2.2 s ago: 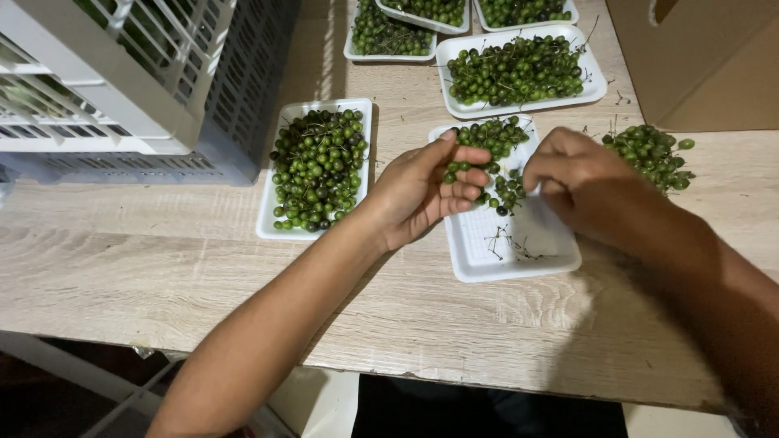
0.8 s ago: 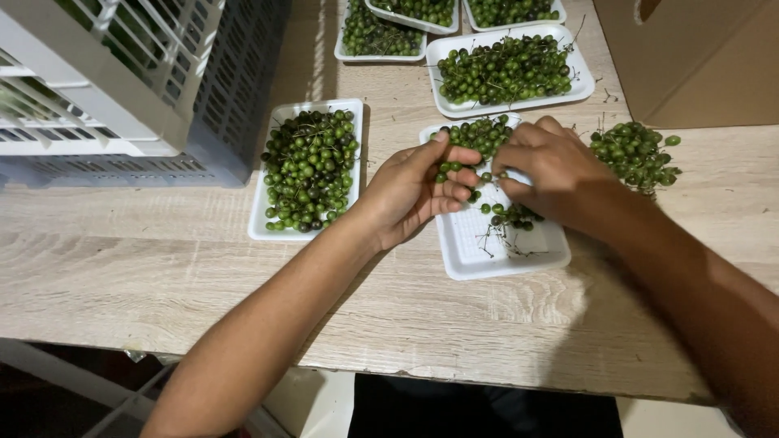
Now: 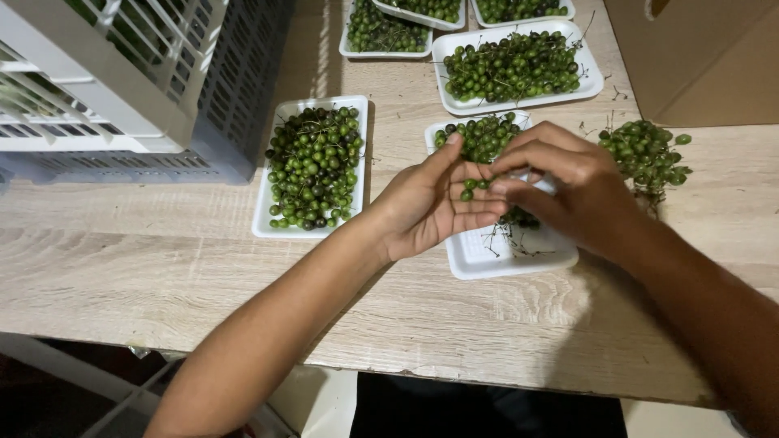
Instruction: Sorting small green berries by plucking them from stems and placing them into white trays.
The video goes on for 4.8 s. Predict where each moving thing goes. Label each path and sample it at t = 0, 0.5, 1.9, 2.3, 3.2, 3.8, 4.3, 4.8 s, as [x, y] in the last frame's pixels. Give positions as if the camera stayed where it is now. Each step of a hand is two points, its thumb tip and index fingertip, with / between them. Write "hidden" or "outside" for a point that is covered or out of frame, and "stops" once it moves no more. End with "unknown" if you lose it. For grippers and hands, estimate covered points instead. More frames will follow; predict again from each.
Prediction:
handful of green berries: [473, 187] [454, 169] [453, 169] [452, 170] [462, 181] [462, 180] [446, 168] [461, 185]
left hand: [459, 136]/[500, 175] [446, 130]/[478, 157] [450, 131]/[478, 156] [450, 133]/[478, 157] [462, 142]/[492, 174] [454, 138]/[495, 168] [444, 134]/[475, 151] [466, 149]/[496, 176]
right hand: [504, 180]/[505, 173] [494, 225]/[497, 212] [526, 201]/[519, 213] [531, 191]/[519, 193] [530, 184]/[521, 187] [523, 171]/[513, 166] [475, 245]/[468, 238] [505, 190]/[506, 182]

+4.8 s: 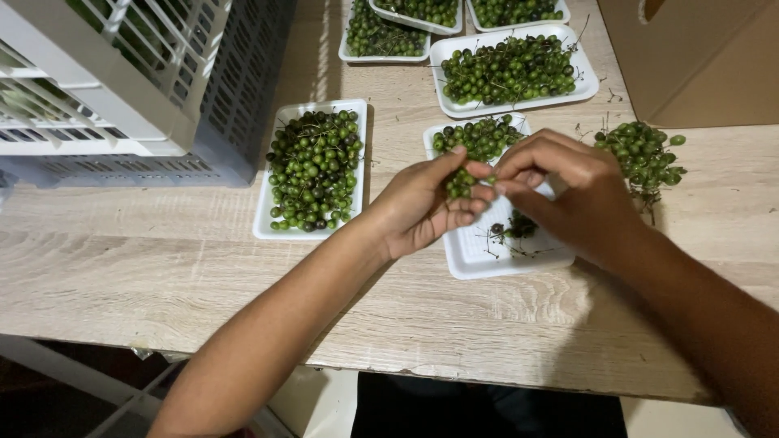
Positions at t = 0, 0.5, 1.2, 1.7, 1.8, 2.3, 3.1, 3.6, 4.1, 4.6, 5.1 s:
handful of green berries: [459, 184] [463, 188] [464, 186] [470, 197] [473, 199] [481, 203] [463, 205] [469, 189] stops
single dark berry: [497, 229] [497, 229] [503, 182] [516, 166] [520, 164] [525, 161] [560, 164] [540, 163] [521, 163] [507, 167] hidden
left hand: [464, 148]/[494, 174] [473, 173]/[487, 166] [474, 169]/[489, 171] [483, 181]/[493, 184] [485, 183]/[493, 187] [486, 165]/[503, 189] [463, 200]/[475, 193] [473, 184]/[476, 172] [475, 186]/[491, 168] [464, 150]/[497, 177] [474, 164]/[495, 170]
right hand: [502, 188]/[503, 180] [508, 215]/[498, 208] [514, 185]/[500, 181] [526, 171]/[511, 168] [533, 168]/[515, 163] [538, 166]/[522, 158] [527, 164]/[505, 152] [521, 165]/[502, 155] [521, 182]/[501, 166] [512, 184]/[505, 163] [506, 189]/[490, 177]

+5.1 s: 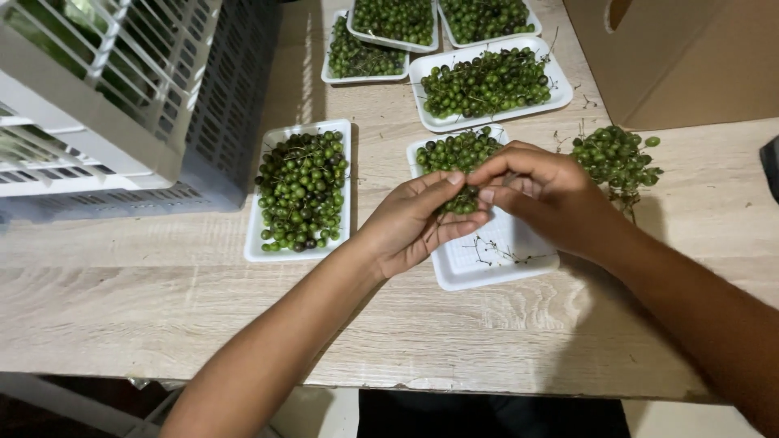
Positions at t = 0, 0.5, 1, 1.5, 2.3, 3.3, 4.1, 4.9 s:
handful of green berries: [460, 201] [441, 163] [488, 46] hidden hidden hidden hidden hidden
left hand: [457, 177]/[479, 182] [443, 139]/[455, 140] [511, 54]/[504, 44] [496, 80]/[527, 65] [490, 78]/[521, 72] [446, 160]/[459, 150] [445, 160]/[458, 151] [452, 155]/[485, 181]
right hand: [488, 200]/[473, 190] [483, 225]/[492, 229] [474, 245]/[490, 243] [480, 241]/[498, 237] [510, 192]/[505, 197] [506, 198]/[496, 202] [477, 221]/[473, 219] [489, 197]/[474, 168]

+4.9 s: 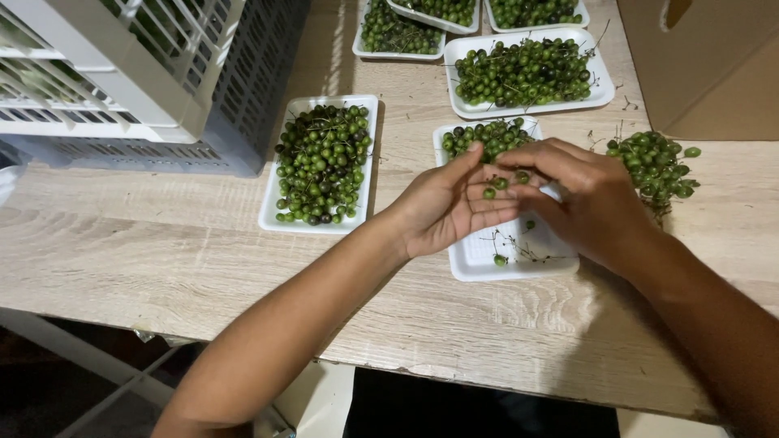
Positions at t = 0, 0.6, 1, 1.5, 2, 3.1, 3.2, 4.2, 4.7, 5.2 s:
small bunch of green berries: [495, 187] [491, 187] [495, 189] [490, 181] [476, 160] [429, 137] [429, 138] hidden hidden [465, 183]
left hand: [483, 143]/[514, 174] [478, 140]/[518, 165] [483, 143]/[519, 167] [479, 138]/[517, 161] [461, 119]/[505, 136] [420, 101]/[454, 113] [420, 101]/[454, 112] [465, 164]/[483, 167] [455, 148]/[476, 152] [472, 144]/[498, 168]
right hand: [517, 192]/[505, 159] [552, 190]/[545, 197] [508, 205]/[500, 196] [654, 160]/[638, 155] [559, 200]/[540, 212] [506, 186]/[495, 179] [500, 187]/[494, 182] [538, 168]/[517, 155] [520, 188]/[503, 173] [524, 177]/[502, 175]

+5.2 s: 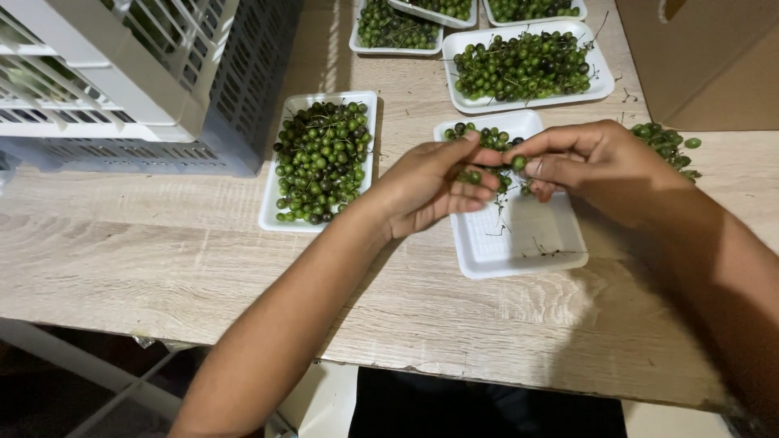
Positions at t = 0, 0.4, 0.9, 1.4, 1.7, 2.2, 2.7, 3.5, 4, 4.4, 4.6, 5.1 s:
small bunch of green berries: [470, 178] [474, 183] [495, 196] [477, 177] [445, 146] [446, 147] [447, 147] [447, 148] stops
left hand: [477, 137]/[503, 162] [483, 139]/[512, 167] [484, 136]/[522, 183] [465, 122]/[509, 158] [430, 100]/[478, 123] [432, 99]/[478, 123] [433, 100]/[478, 125] [436, 101]/[480, 126] [437, 102]/[481, 127] [439, 102]/[482, 127] [439, 104]/[482, 129] [443, 106]/[486, 133]
right hand: [531, 170]/[508, 169] [533, 172]/[526, 160] [521, 187]/[503, 165] [543, 161]/[522, 146] [547, 172]/[519, 150] [548, 178]/[533, 161] [537, 200]/[518, 180] [517, 220]/[520, 220] [527, 202]/[517, 205] [508, 245]/[494, 234] [510, 253]/[492, 246] [551, 251]/[547, 263]

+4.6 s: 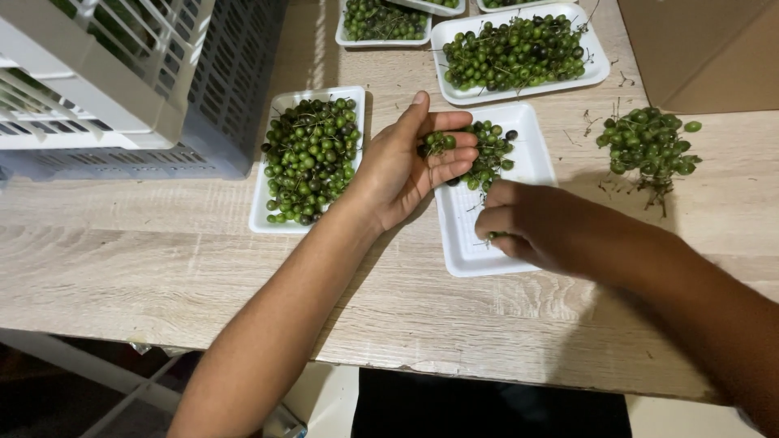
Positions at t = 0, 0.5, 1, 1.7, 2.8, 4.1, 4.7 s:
small bunch of green berries: [437, 144] [440, 147] [479, 180] [471, 166] [437, 135] stops
small sprig of berries: hidden hidden hidden hidden [494, 213] [494, 213] [506, 202]
left hand: [424, 97]/[471, 121] [428, 100]/[474, 125] [461, 117]/[514, 160] [455, 117]/[500, 146] [418, 93]/[462, 109] [424, 97]/[468, 115] [424, 98]/[468, 116]
right hand: [504, 247]/[486, 241] [546, 245]/[541, 257] [527, 203]/[519, 205] [539, 162]/[507, 155] [516, 179]/[487, 171] [518, 185]/[507, 191] [523, 202]/[506, 213]

